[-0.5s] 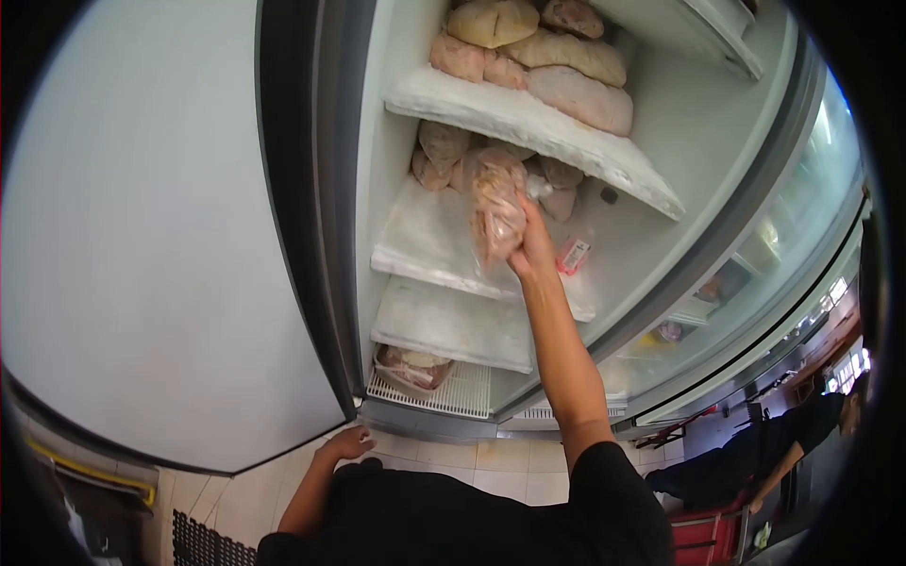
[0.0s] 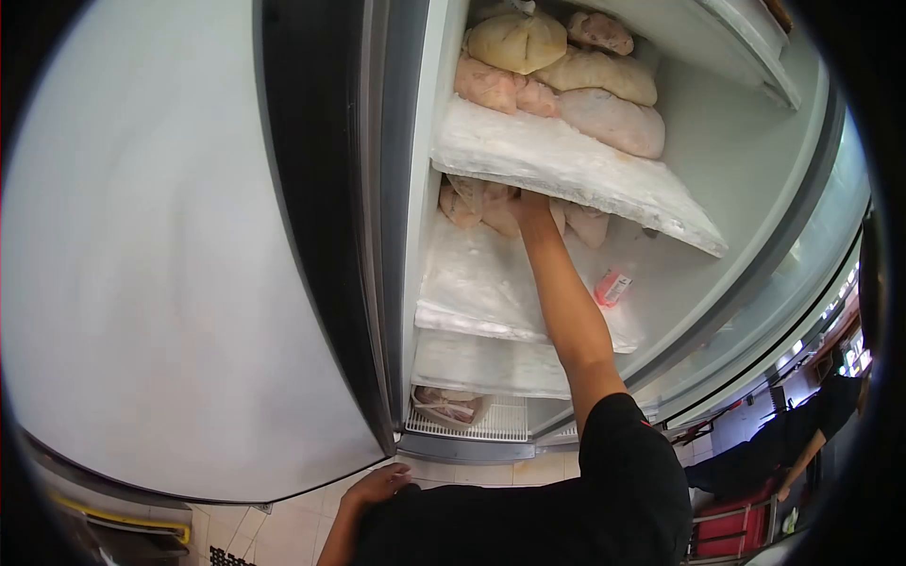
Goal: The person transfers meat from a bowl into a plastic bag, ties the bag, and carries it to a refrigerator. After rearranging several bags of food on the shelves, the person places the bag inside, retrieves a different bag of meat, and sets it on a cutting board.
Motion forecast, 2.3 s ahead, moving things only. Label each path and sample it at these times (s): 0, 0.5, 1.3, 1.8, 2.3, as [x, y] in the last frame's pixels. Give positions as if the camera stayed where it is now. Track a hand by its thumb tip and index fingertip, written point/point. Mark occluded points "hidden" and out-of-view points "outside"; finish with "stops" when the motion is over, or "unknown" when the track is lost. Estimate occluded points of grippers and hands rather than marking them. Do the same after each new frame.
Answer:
clear knotted bag of pink meat pieces: [515, 285] [476, 323] [444, 403] [489, 335] hidden
frosty bag of pale frozen meat: hidden hidden hidden [541, 233] [605, 318]
left hand: [407, 479]/[406, 472] [485, 338]/[468, 303] [433, 430]/[438, 379] [490, 355]/[478, 311] [500, 161]/[491, 145]
right hand: [522, 167]/[511, 159] [507, 286]/[499, 277] [486, 137]/[505, 132] [572, 236]/[565, 233] [625, 347]/[624, 326]

